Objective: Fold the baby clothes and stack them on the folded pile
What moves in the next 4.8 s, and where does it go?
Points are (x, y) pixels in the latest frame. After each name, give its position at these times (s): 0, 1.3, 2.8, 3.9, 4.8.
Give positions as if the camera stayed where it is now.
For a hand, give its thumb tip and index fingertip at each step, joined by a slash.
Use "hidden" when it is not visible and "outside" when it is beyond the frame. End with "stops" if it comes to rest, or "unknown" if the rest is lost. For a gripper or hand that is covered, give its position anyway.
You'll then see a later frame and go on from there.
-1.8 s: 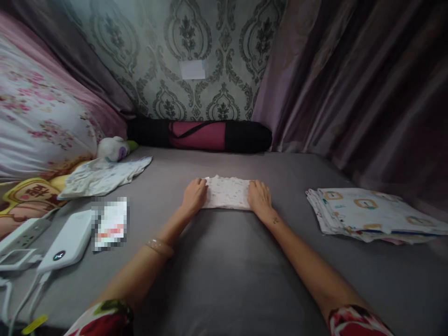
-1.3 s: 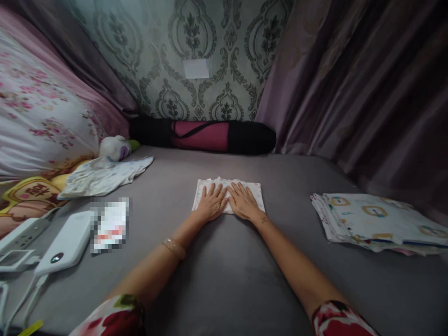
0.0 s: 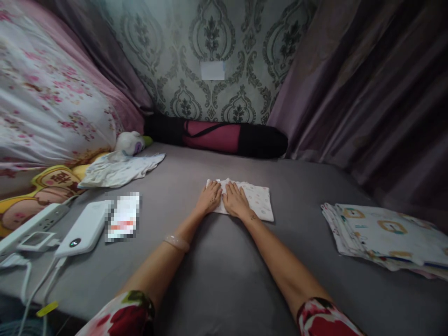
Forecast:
left hand: (221, 189)/(221, 184) (229, 194)/(225, 183) (209, 185)/(208, 183) (233, 193)/(229, 182) (242, 204)/(235, 190)
right hand: (224, 194)/(226, 183) (248, 195)/(253, 185) (273, 195)/(274, 196) (247, 194)/(250, 184) (246, 202)/(248, 190)

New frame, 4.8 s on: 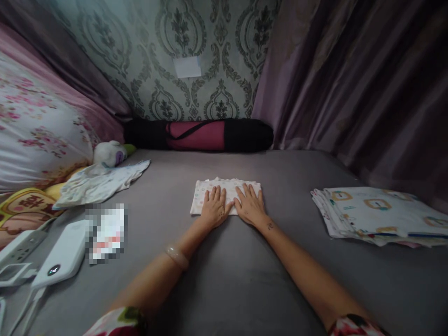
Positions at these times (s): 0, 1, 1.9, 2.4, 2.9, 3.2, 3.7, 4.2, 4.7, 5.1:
folded white patterned baby garment: (227, 197) (228, 197) (231, 197) (229, 197) (229, 194) (233, 173) (233, 207) stops
left hand: (233, 202)/(225, 189) (213, 191)/(207, 182) (213, 191)/(212, 182) (210, 185)/(212, 182) (212, 183)/(208, 183) (207, 165)/(205, 166) (211, 206)/(215, 200) (227, 201)/(224, 190) (224, 201)/(220, 190) (215, 199)/(212, 189)
right hand: (237, 199)/(238, 187) (244, 192)/(251, 182) (221, 193)/(225, 182) (248, 185)/(247, 180) (256, 185)/(250, 181) (265, 169)/(261, 167) (264, 214)/(253, 205) (229, 202)/(228, 191) (239, 201)/(242, 190) (251, 200)/(254, 190)

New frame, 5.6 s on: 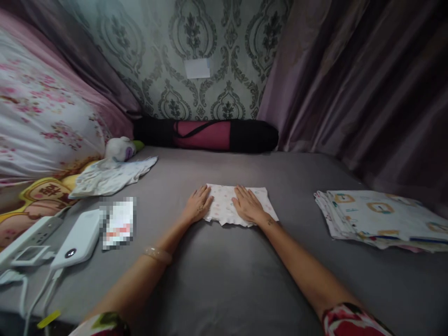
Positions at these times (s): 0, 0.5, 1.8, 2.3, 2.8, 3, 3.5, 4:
left hand: (211, 197)/(210, 188) (200, 191)/(204, 185) (228, 198)/(227, 189) (236, 206)/(234, 195) (228, 204)/(225, 192) (225, 203)/(222, 192) (206, 196)/(200, 199) unknown
right hand: (234, 199)/(236, 188) (218, 197)/(222, 186) (252, 198)/(255, 188) (238, 205)/(239, 193) (237, 206)/(239, 193) (242, 203)/(243, 193) (273, 202)/(274, 205) (266, 209)/(265, 207)

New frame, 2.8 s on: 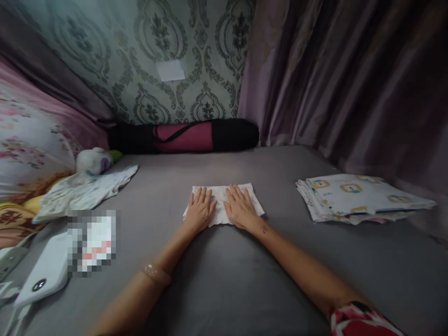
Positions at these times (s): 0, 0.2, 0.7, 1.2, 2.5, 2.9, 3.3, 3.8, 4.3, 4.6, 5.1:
folded white patterned baby garment: (223, 203) (224, 201) (223, 205) (224, 208) (367, 185) (356, 191) (351, 194) (379, 194) hidden hidden hidden
left hand: (215, 203)/(212, 192) (213, 202)/(209, 192) (192, 198)/(187, 202) unknown
right hand: (225, 203)/(226, 191) (229, 200)/(230, 190) (259, 195)/(260, 198) (253, 203)/(252, 201) (417, 176)/(411, 177) (412, 185)/(410, 185) (380, 180)/(376, 181) (343, 192)/(338, 182) (275, 210)/(267, 206) (260, 217)/(254, 212) (259, 214)/(255, 210)

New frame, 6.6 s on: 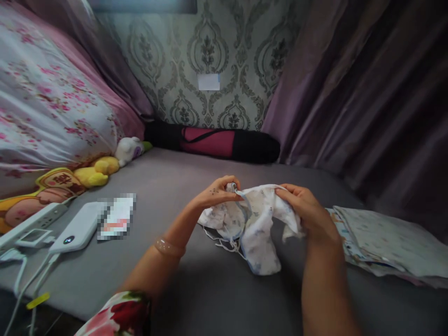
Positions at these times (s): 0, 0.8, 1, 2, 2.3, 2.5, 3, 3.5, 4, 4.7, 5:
white baby shirt with blue trim: (252, 219) (251, 220) (253, 215) (254, 217) (240, 210) (230, 197) (228, 197) (233, 182) (188, 263) (222, 209) (223, 201)
left hand: (242, 198)/(241, 190) (250, 193)/(247, 187) (244, 207)/(234, 192) (235, 193)/(235, 195) (213, 167)/(213, 171) (210, 151)/(207, 156) (202, 136)/(198, 141) (198, 140)/(200, 137) (172, 169)/(174, 173) (213, 179)/(209, 181) (214, 173)/(211, 175)
right hand: (274, 190)/(273, 196) (260, 191)/(260, 194) (268, 187)/(268, 191) (277, 196)/(273, 194) (268, 178)/(266, 181) (272, 159)/(266, 164) (275, 146)/(272, 147) (275, 149)/(272, 153) (274, 186)/(266, 192) (243, 187)/(245, 189) (243, 179)/(243, 180)

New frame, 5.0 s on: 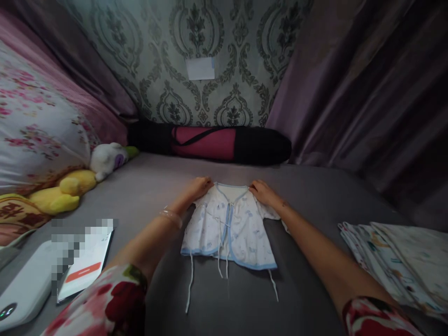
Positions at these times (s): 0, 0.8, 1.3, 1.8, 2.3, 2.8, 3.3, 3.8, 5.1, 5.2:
white baby shirt with blue trim: (228, 226) (230, 222) (227, 219) (225, 220) (230, 220) (229, 221) (230, 215) (233, 215) (229, 224) (230, 225)
left hand: (214, 182)/(211, 185) (235, 185)/(236, 183) (258, 202)/(260, 195) (254, 205)/(258, 194) (256, 203)/(260, 194) (171, 208)/(168, 204) (158, 195)/(162, 196) (163, 191)/(160, 191) (221, 249)/(219, 246) (224, 250)/(219, 244)
right hand: (249, 188)/(250, 188) (289, 197)/(291, 206) (296, 213)/(296, 213) (307, 210)/(301, 205) (260, 202)/(260, 193) (233, 184)/(229, 184) (200, 194)/(207, 183) (199, 193)/(207, 183) (263, 220)/(262, 223) (252, 227)/(250, 230)

